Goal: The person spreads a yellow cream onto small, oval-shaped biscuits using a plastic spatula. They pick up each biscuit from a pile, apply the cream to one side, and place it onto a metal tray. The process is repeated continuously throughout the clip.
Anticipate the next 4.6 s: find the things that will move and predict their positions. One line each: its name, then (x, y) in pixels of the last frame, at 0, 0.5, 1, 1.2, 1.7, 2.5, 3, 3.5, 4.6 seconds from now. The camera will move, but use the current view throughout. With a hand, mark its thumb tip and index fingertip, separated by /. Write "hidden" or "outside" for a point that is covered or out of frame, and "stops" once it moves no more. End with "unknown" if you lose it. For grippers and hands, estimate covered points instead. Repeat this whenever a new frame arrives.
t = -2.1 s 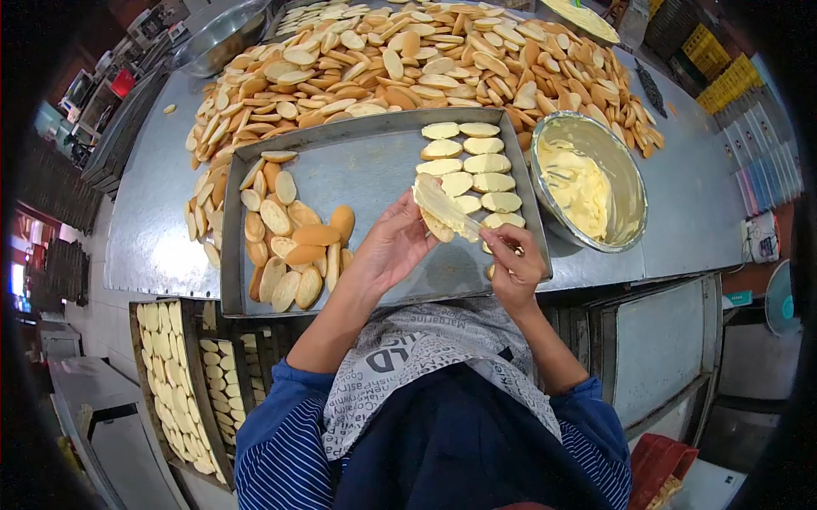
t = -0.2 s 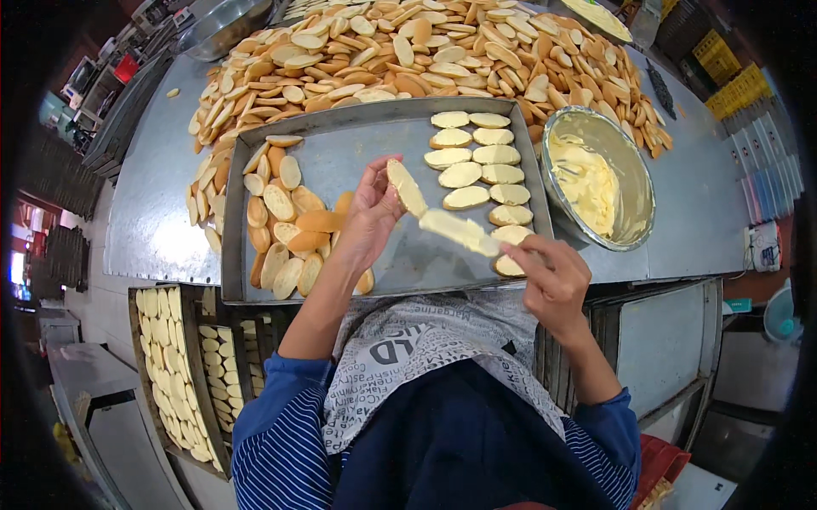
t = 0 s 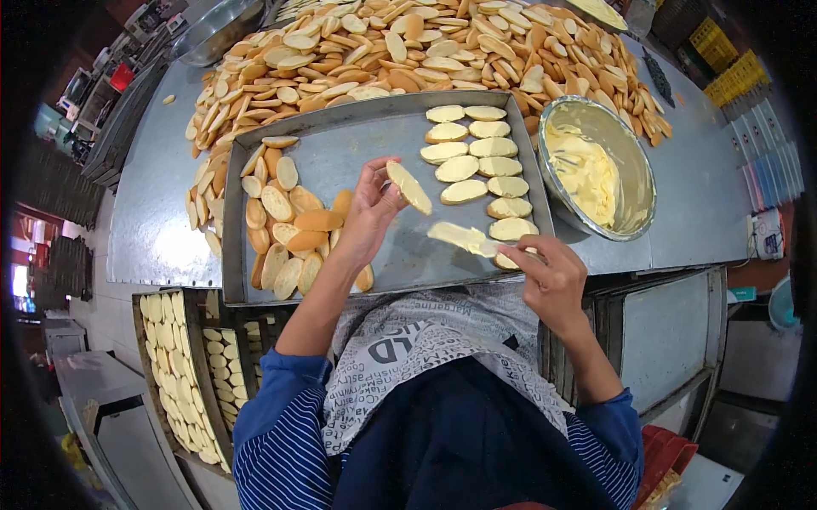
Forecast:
plastic spatula: (472, 241) (584, 220) (586, 208) (587, 192) (593, 184) (478, 190) (472, 209) (468, 188) (508, 216)
oval biscuit: (408, 187) (461, 213) stops
oval biscuit: (341, 205) (341, 205) (339, 203) (338, 202) (379, 179) (411, 170) (421, 184) (415, 183) (420, 202)
left hand: (404, 188)/(400, 164) (453, 230)/(443, 204) (365, 209)/(348, 188) (338, 215)/(326, 200) (379, 183)/(375, 171) (394, 171)/(409, 153) (404, 177)/(417, 157) (408, 183)/(403, 157) (414, 201)/(416, 184)
right hand: (536, 266)/(511, 241) (602, 248)/(602, 226) (607, 212)/(601, 204) (606, 203)/(599, 195) (608, 201)/(602, 191) (540, 244)/(519, 211) (531, 253)/(510, 230) (531, 232)/(509, 203) (570, 258)/(551, 229)

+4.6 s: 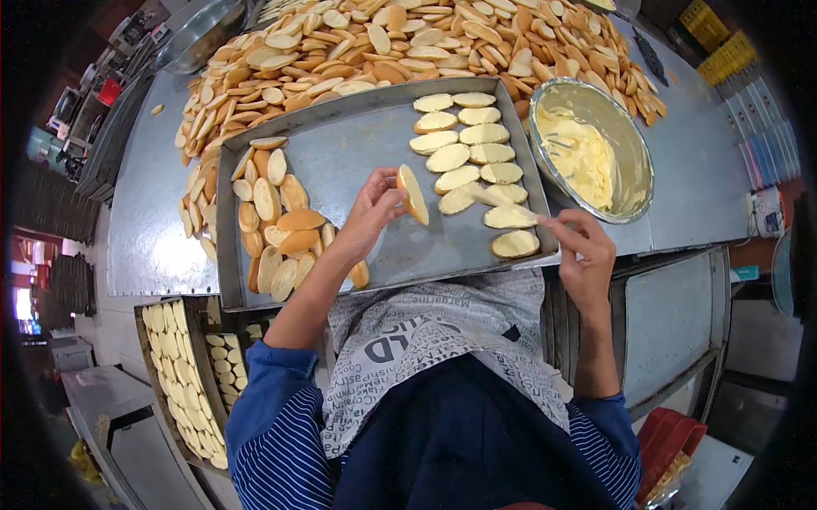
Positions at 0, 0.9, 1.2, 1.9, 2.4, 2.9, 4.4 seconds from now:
plastic spatula: (503, 204) (601, 178) (596, 192) (592, 160) (578, 157) (606, 171) (465, 221)
oval biscuit: (412, 194) (464, 215) stops
oval biscuit: (277, 167) (277, 167) (277, 167) (319, 137) (350, 162) (380, 174) (395, 167)
left hand: (406, 193)/(408, 175) (449, 218)/(437, 195) (313, 168)/(304, 166) (320, 151)/(319, 141) (325, 166)/(350, 155) (362, 178)/(380, 163) (388, 175)/(389, 150)
right hand: (569, 245)/(548, 216) (625, 214)/(622, 194) (614, 193)/(608, 184) (612, 169)/(606, 159) (612, 170)/(598, 157) (629, 186)/(621, 176) (534, 260)/(508, 231)

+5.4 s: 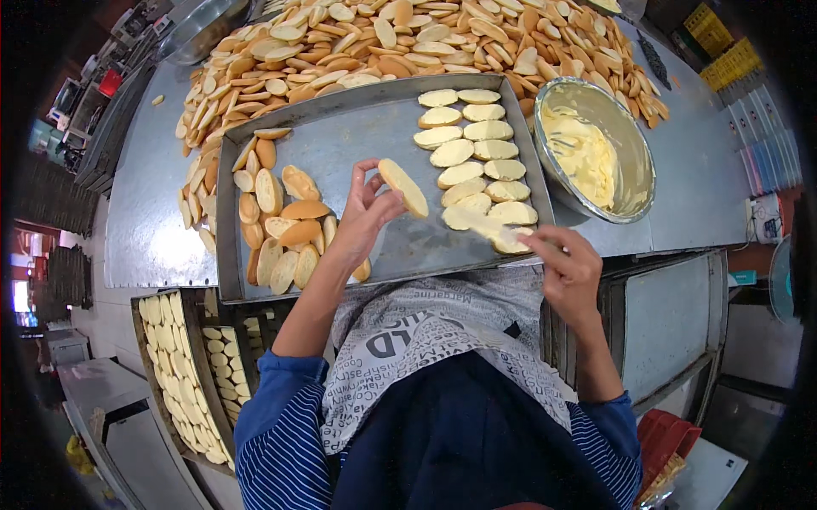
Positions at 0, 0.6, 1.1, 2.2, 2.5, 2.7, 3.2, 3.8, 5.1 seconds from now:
plastic spatula: (490, 229) (557, 198) (562, 198) (593, 154) (606, 174) (607, 179) (606, 186) stops
oval biscuit: (403, 187) (419, 243) (469, 247) (467, 239) stops
left hand: (401, 197)/(385, 166) (411, 255)/(403, 228) (451, 258)/(451, 229) (427, 210)/(426, 207) (445, 212)/(441, 215) (447, 214)/(443, 219) (436, 212)/(434, 209) stops
right hand: (554, 258)/(529, 234) (595, 241)/(590, 218) (596, 239)/(594, 218) (618, 174)/(612, 161) (630, 193)/(625, 180) (629, 199)/(624, 184) (630, 203)/(625, 189) stops

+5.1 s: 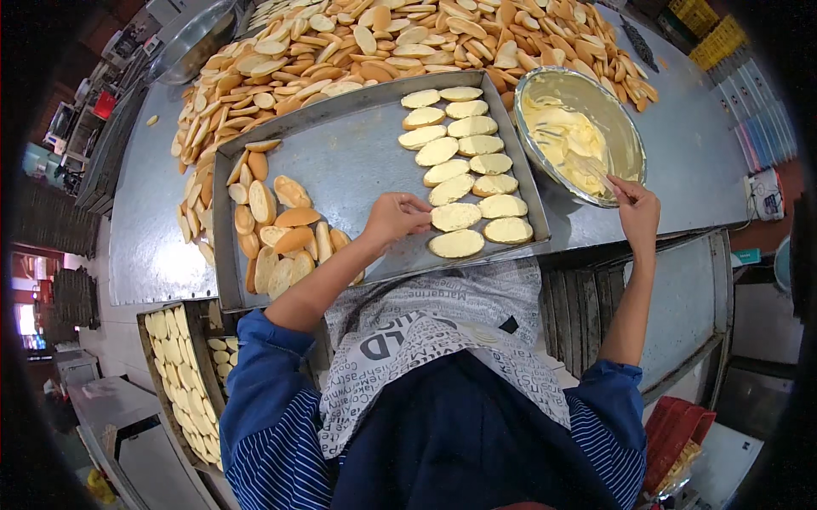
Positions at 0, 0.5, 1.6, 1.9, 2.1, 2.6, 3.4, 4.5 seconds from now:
plastic spatula: (596, 173) (602, 169) (615, 152) (623, 147) (599, 145) (571, 151) (582, 150) (448, 184)
oval biscuit: (262, 145) (262, 145) (262, 145) (262, 145) (262, 145) (270, 138) (354, 141) (409, 168)
left hand: (429, 215)/(428, 213) (434, 238)/(428, 241) (356, 149)/(357, 145) (256, 160)/(245, 163) (267, 146)/(252, 153) (276, 134)/(250, 141) (325, 156)/(347, 147) (394, 170)/(416, 156)
right hand: (620, 190)/(614, 176) (625, 187)/(619, 172) (634, 167)/(629, 155) (642, 164)/(638, 154) (616, 150)/(609, 141) (593, 155)/(582, 147) (602, 163)/(594, 153) (501, 216)/(479, 194)

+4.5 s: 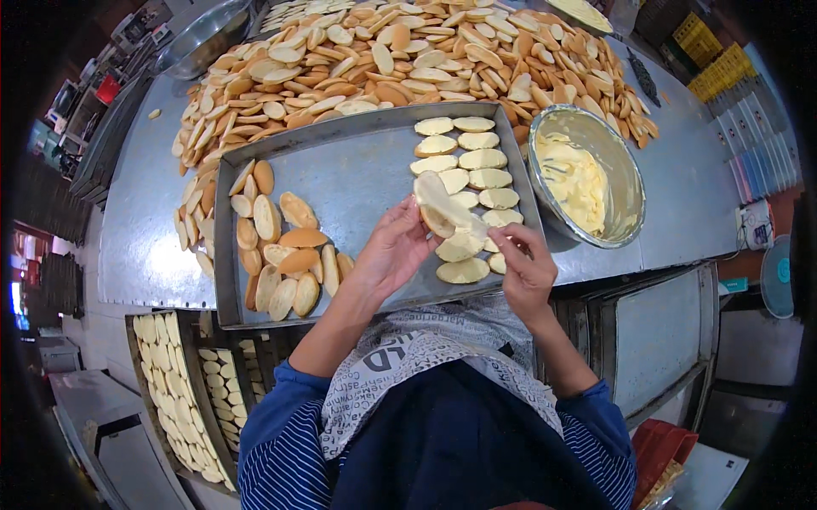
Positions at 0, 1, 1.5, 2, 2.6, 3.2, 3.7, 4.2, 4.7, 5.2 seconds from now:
plastic spatula: (462, 219) (455, 228) (492, 172) (525, 189) (584, 180) (561, 184) (584, 200) (595, 209) (473, 200) (486, 207)
oval biscuit: (433, 207) (407, 203) (399, 194) (384, 144) (394, 132) stops
oval biscuit: (263, 177) (263, 177) (263, 177) (263, 177) (263, 177) (279, 159) (341, 163) (397, 182) (444, 194) (416, 183)
left hand: (413, 203)/(434, 189) (391, 201)/(406, 185) (382, 185)/(401, 176) (384, 152)/(373, 137) (306, 150)/(291, 147) (284, 166)/(269, 161) (317, 165)/(341, 157) (375, 182)/(396, 176) (419, 196)/(438, 187) (400, 192)/(413, 176)
right hand: (509, 253)/(493, 233) (520, 272)/(499, 250) (532, 226)/(520, 197) (553, 244)/(551, 216) (600, 228)/(599, 204) (580, 189)/(570, 179) (607, 211)/(598, 202) (615, 224)/(608, 213) (520, 242)/(509, 220) (542, 256)/(523, 225)

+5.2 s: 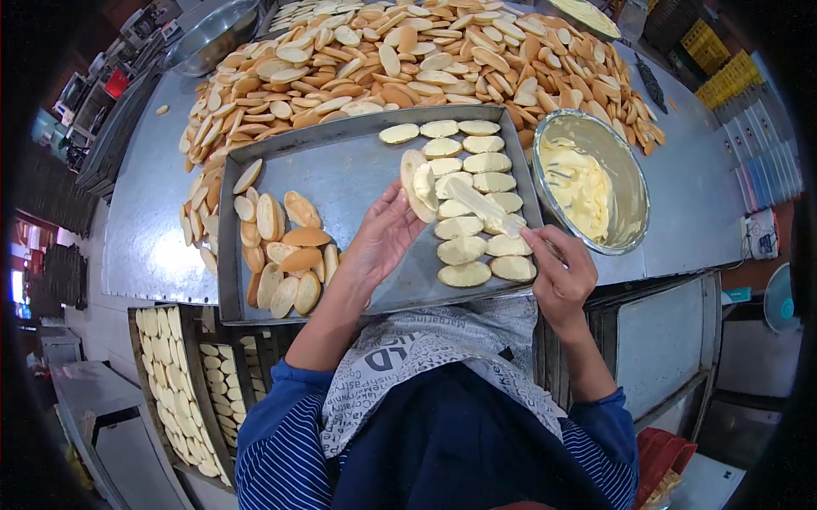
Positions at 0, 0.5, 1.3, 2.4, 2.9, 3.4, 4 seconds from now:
plastic spatula: (488, 210) (466, 219) (524, 198) (538, 201) (540, 200) (590, 194) (569, 185)
oval biscuit: (419, 185) (426, 199) (391, 153) (393, 159) (397, 154) stops
oval biscuit: (248, 176) (248, 176) (248, 176) (248, 176) (248, 176) (248, 176) (269, 153)
left hand: (402, 194)/(416, 178) (405, 205)/(415, 182) (385, 164)/(373, 155) (376, 172)/(364, 140) (391, 171)/(375, 150) (295, 152)/(285, 149) (265, 153)/(265, 150)
right hand: (543, 261)/(524, 230) (520, 260)/(503, 241) (550, 243)/(550, 221) (564, 248)/(565, 227) (566, 248)/(566, 226) (604, 236)/(606, 218) (584, 186)/(576, 176)

